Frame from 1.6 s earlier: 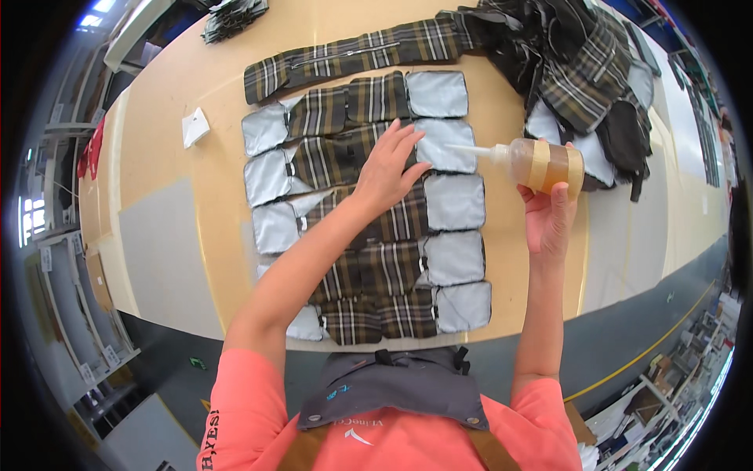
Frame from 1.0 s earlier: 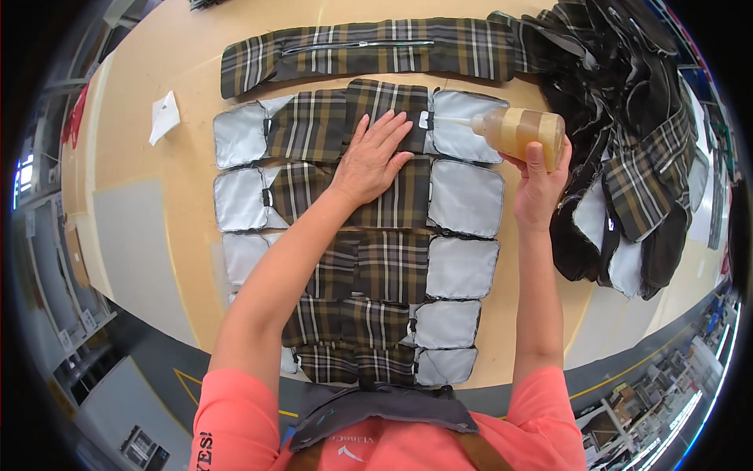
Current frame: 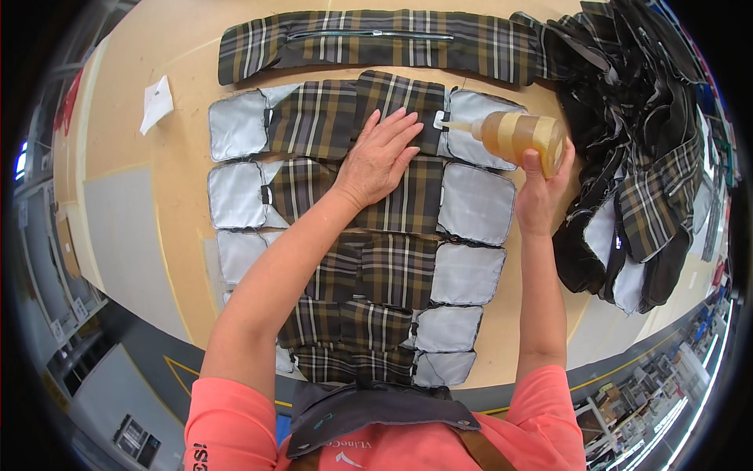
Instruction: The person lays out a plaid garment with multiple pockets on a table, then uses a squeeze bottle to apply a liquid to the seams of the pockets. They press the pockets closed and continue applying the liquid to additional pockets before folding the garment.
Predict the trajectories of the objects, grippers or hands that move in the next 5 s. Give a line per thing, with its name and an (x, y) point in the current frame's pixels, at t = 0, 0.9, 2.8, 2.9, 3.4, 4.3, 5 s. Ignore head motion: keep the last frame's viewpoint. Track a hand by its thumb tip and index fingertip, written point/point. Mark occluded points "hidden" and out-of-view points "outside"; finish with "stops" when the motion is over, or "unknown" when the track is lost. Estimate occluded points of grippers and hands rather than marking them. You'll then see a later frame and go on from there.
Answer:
squeeze bottle of amber liquid: (520, 139) (513, 140) (513, 223) (511, 223) (504, 228) (614, 244) (585, 375)
right hand: (531, 147)/(547, 129) (510, 151)/(541, 123) (524, 242)/(542, 209) (518, 239)/(538, 208) (501, 245)/(533, 210) (634, 274)/(617, 233) (595, 401)/(597, 362)

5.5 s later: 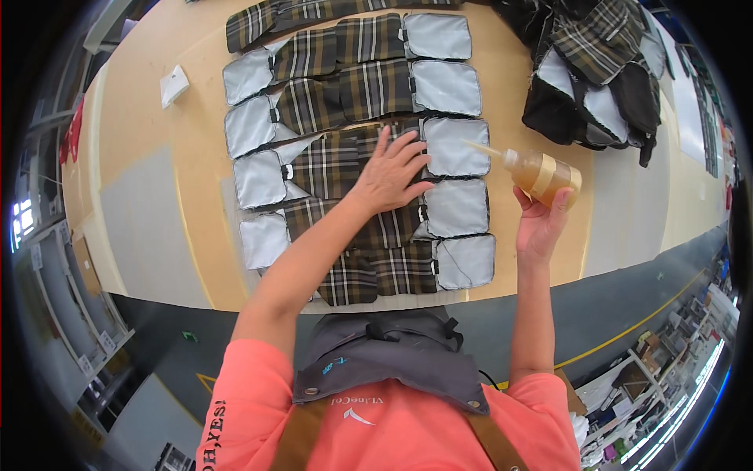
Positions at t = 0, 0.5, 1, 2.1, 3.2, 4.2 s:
squeeze bottle of amber liquid: (542, 177) (487, 156) (485, 162) (533, 217) (478, 227) (488, 289)
left hand: (429, 186)/(430, 158) (404, 188)/(403, 162) (404, 188)/(402, 162) (412, 239)/(416, 221) (398, 228)/(400, 210) (407, 290)/(417, 275)
right hand: (571, 190)/(554, 166) (491, 167)/(510, 145) (485, 174)/(507, 148) (557, 232)/(546, 206) (482, 242)/(501, 215) (488, 305)/(509, 278)

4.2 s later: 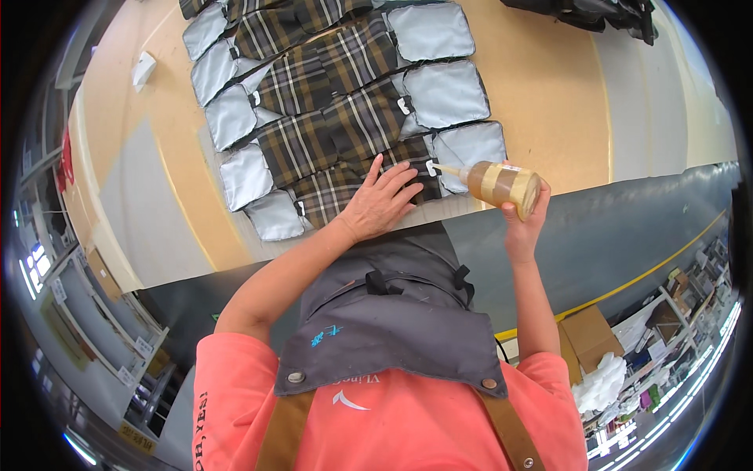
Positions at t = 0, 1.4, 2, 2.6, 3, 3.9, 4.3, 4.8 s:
squeeze bottle of amber liquid: (502, 185) (457, 130) (347, 190) (347, 193) (347, 193) (309, 106) (309, 123) (308, 118)
left hand: (410, 207)/(419, 186) (363, 222)/(342, 195) (381, 229)/(360, 202) (380, 229)/(362, 204) (382, 231)/(365, 202) (354, 156)/(316, 136) (360, 160)/(326, 142) (362, 162)/(326, 140)
right hand: (505, 202)/(527, 172) (497, 138)/(472, 109) (346, 208)/(360, 159) (348, 214)/(359, 163) (347, 206)/(359, 161) (307, 108)/(325, 73) (305, 128)/(321, 90) (303, 124)/(318, 86)

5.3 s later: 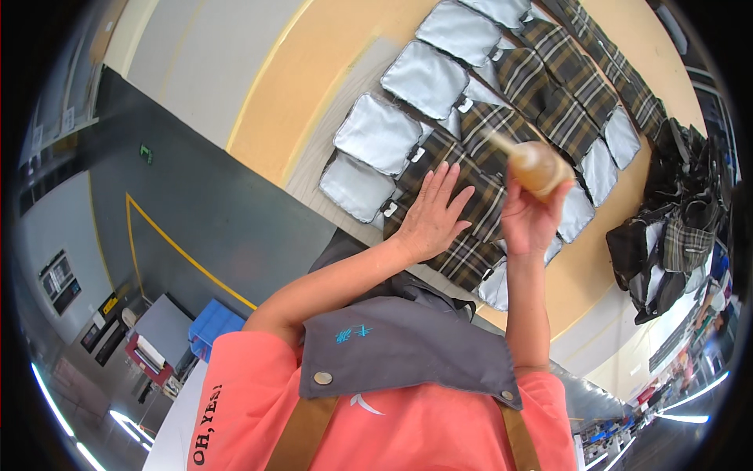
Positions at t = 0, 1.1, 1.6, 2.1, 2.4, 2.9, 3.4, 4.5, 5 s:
squeeze bottle of amber liquid: (538, 167) (534, 136) (537, 139) (615, 128) (599, 97) (566, 82) (569, 80) (638, 80) (596, 40)
left hand: (465, 221)/(470, 184) (497, 187)/(497, 149) (496, 187)/(496, 150) (522, 144)/(524, 103) (534, 126)/(530, 89) (531, 134)/(525, 97) (531, 134)/(527, 96) (561, 74)/(552, 39) (561, 91)/(554, 55)
right hand: (570, 187)/(543, 155) (535, 156)/(550, 140) (536, 159)/(553, 146) (630, 163)/(609, 127) (610, 124)/(606, 112) (561, 104)/(578, 99) (565, 102)/(580, 98) (654, 110)/(639, 91) (595, 59)/(599, 63)

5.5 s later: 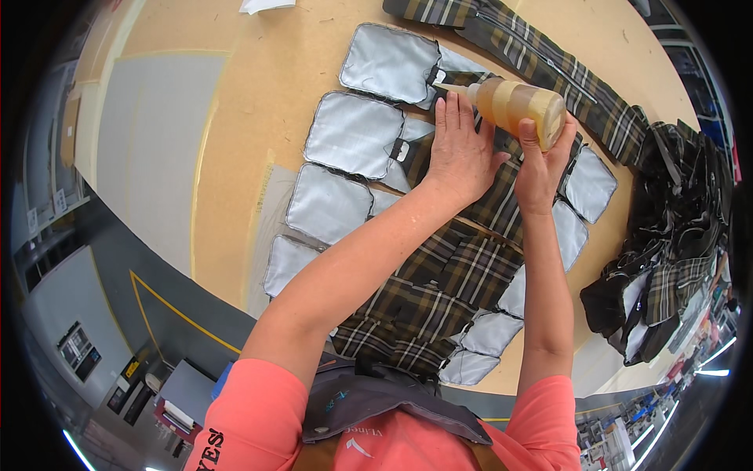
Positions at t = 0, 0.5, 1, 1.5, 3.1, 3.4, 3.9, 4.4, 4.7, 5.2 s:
squeeze bottle of amber liquid: (519, 110) (523, 109) (620, 95) (636, 130) (555, 367) stops
plaid zippered panel with pockets: (502, 137) (502, 137) (502, 137) (502, 137) (509, 119) (481, 105) (496, 118) stops
left hand: (503, 154)/(486, 107) (503, 155)/(486, 107) (523, 133)/(510, 82) outside (372, 48)/(379, 38) (376, 27)/(370, 31) (357, 41)/(342, 44) (458, 198)/(467, 174) (455, 189)/(465, 173) (459, 188)/(466, 170)
right hand: (525, 117)/(547, 102) (530, 118)/(550, 104) (648, 130)/(618, 86) (660, 160)/(638, 121) (545, 182)/(562, 163) (511, 135)/(524, 127) (608, 222)/(619, 210) (475, 207)/(486, 199) (495, 204)/(503, 200) (587, 240)/(580, 233)

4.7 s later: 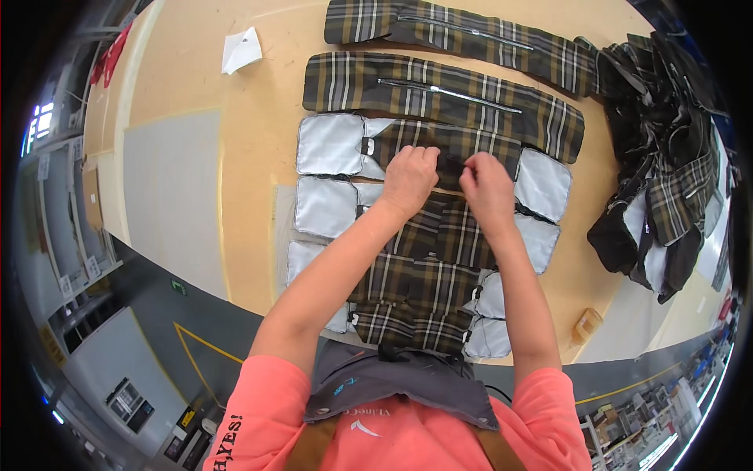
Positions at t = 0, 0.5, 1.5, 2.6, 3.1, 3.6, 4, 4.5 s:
plaid zippered panel with pockets: (413, 283) (413, 283) (413, 283) (413, 283) (413, 283) (415, 265) (414, 278) (416, 266)
left hand: (431, 169)/(435, 152) (433, 166)/(433, 149) (315, 153)/(306, 141) (312, 192)/(314, 188) (327, 211)/(312, 200) (402, 278)/(406, 266) (291, 241)/(300, 233) (293, 243)/(286, 240)
right hand: (468, 171)/(473, 164) (576, 182)/(570, 179) (562, 195)/(574, 190) (556, 232)/(553, 226) (535, 250)/(547, 243) (423, 283)/(428, 281) (548, 288)/(531, 277) (531, 279)/(536, 276)

